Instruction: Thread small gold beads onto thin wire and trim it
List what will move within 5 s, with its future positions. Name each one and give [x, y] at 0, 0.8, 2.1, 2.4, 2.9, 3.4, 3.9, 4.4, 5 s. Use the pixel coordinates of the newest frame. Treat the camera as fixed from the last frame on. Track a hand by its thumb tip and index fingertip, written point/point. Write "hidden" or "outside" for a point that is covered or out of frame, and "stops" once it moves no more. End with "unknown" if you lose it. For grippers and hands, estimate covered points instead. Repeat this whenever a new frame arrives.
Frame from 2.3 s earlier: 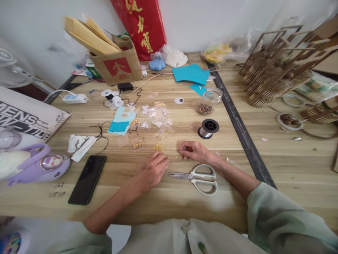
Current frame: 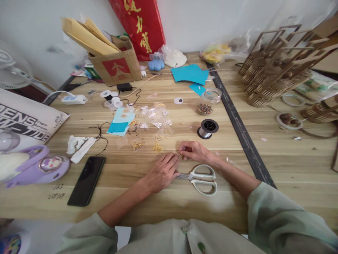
left hand: [180, 175]/[180, 163] [170, 159]/[178, 155] [164, 154]/[168, 153] [155, 147]/[157, 147] [156, 162]/[155, 163] [153, 161]/[152, 164] [152, 157]/[152, 160] [178, 170]/[182, 159] [178, 169]/[182, 158]

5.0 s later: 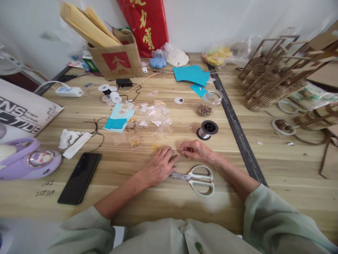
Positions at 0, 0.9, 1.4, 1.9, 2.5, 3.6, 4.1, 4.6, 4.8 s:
left hand: [177, 169]/[181, 158] [175, 155]/[178, 153] [180, 152]/[180, 152] [177, 151]/[178, 153] [174, 150]/[174, 151] stops
right hand: [183, 154]/[182, 154] [183, 154]/[183, 154] [182, 154]/[182, 155] [179, 153]/[180, 154] [184, 152]/[181, 152] [183, 152]/[181, 152] [185, 149]/[182, 150] [184, 146]/[180, 147] [183, 147]/[180, 147]

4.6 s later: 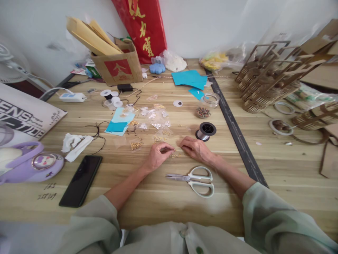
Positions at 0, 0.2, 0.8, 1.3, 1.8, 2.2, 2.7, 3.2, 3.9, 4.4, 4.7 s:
left hand: [174, 151]/[174, 151] [174, 151]/[174, 151] [176, 153]/[174, 152] [176, 153]/[176, 152] [177, 154]/[176, 153] [177, 153]/[176, 152] [177, 152]/[176, 153] [178, 153]/[176, 153] [173, 160]/[175, 163] [169, 163]/[172, 164] [168, 165]/[170, 166]
right hand: [184, 147]/[179, 149] [182, 148]/[179, 148] [178, 153]/[178, 153] [178, 153]/[178, 153] [177, 154]/[179, 154] [178, 153]/[179, 153] [180, 153]/[178, 154] [180, 154]/[177, 155] [181, 156]/[177, 157] [187, 160]/[184, 159] [189, 162]/[182, 157]

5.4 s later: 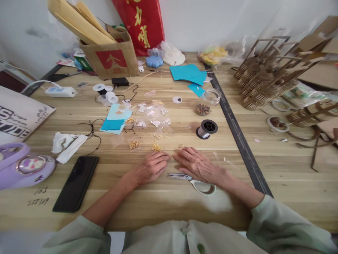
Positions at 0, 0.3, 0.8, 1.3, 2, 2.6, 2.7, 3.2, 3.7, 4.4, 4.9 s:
left hand: [165, 166]/[168, 168] [157, 158]/[160, 157] [156, 163]/[158, 165] [155, 163]/[155, 165] [153, 162]/[153, 164] [153, 161]/[153, 162] [153, 161]/[153, 162] [153, 159]/[153, 160] [154, 158]/[154, 159] [165, 152]/[170, 155] [169, 150]/[174, 153]
right hand: [180, 170]/[175, 159] [180, 170]/[172, 157] [179, 170]/[174, 159] [179, 170]/[174, 159] [179, 170]/[174, 159] [179, 170]/[173, 157] [180, 170]/[173, 156] [187, 156]/[183, 155] [185, 157]/[182, 156] [178, 154]/[179, 157] [178, 153]/[179, 154]

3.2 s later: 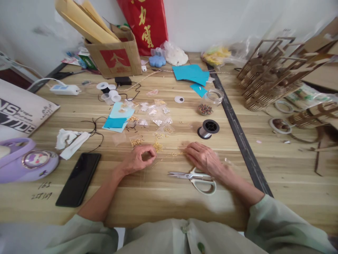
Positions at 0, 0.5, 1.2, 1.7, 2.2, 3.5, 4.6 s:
left hand: [154, 158]/[154, 158] [155, 156]/[155, 157] [166, 151]/[171, 153] [170, 149]/[175, 152] [173, 153]/[174, 155] stops
right hand: [188, 155]/[184, 154] [186, 156]/[183, 155] [179, 153]/[180, 156] [179, 152]/[180, 153] [180, 152]/[181, 153] [179, 153]/[178, 154] [179, 154]/[176, 155]

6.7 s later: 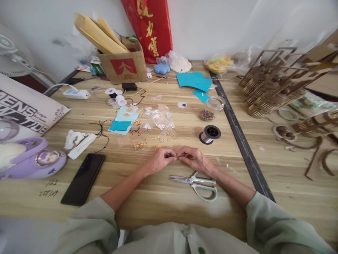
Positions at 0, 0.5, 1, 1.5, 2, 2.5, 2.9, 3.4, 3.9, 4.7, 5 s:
thin wire strung with small gold beads: [177, 158] [177, 158] [176, 158] [176, 157] [173, 158] [172, 156] [172, 156] [171, 160] [172, 162] [168, 158] [167, 154]
left hand: [175, 159]/[177, 160] [176, 158]/[176, 159] [176, 158]/[176, 160] [177, 157]/[175, 159] [175, 156]/[172, 159] [174, 154]/[170, 158] [174, 154]/[170, 157] [172, 156]/[169, 158] [174, 160]/[171, 162] [171, 155]/[171, 157] [169, 150]/[168, 152]
right hand: [180, 158]/[177, 159] [180, 158]/[177, 158] [180, 159]/[177, 159] [180, 157]/[180, 158] [209, 155]/[209, 153] [211, 152]/[210, 154] [211, 151]/[210, 152] [196, 166]/[195, 168] [196, 170]/[197, 173] [174, 157]/[171, 157] [176, 154]/[173, 157]

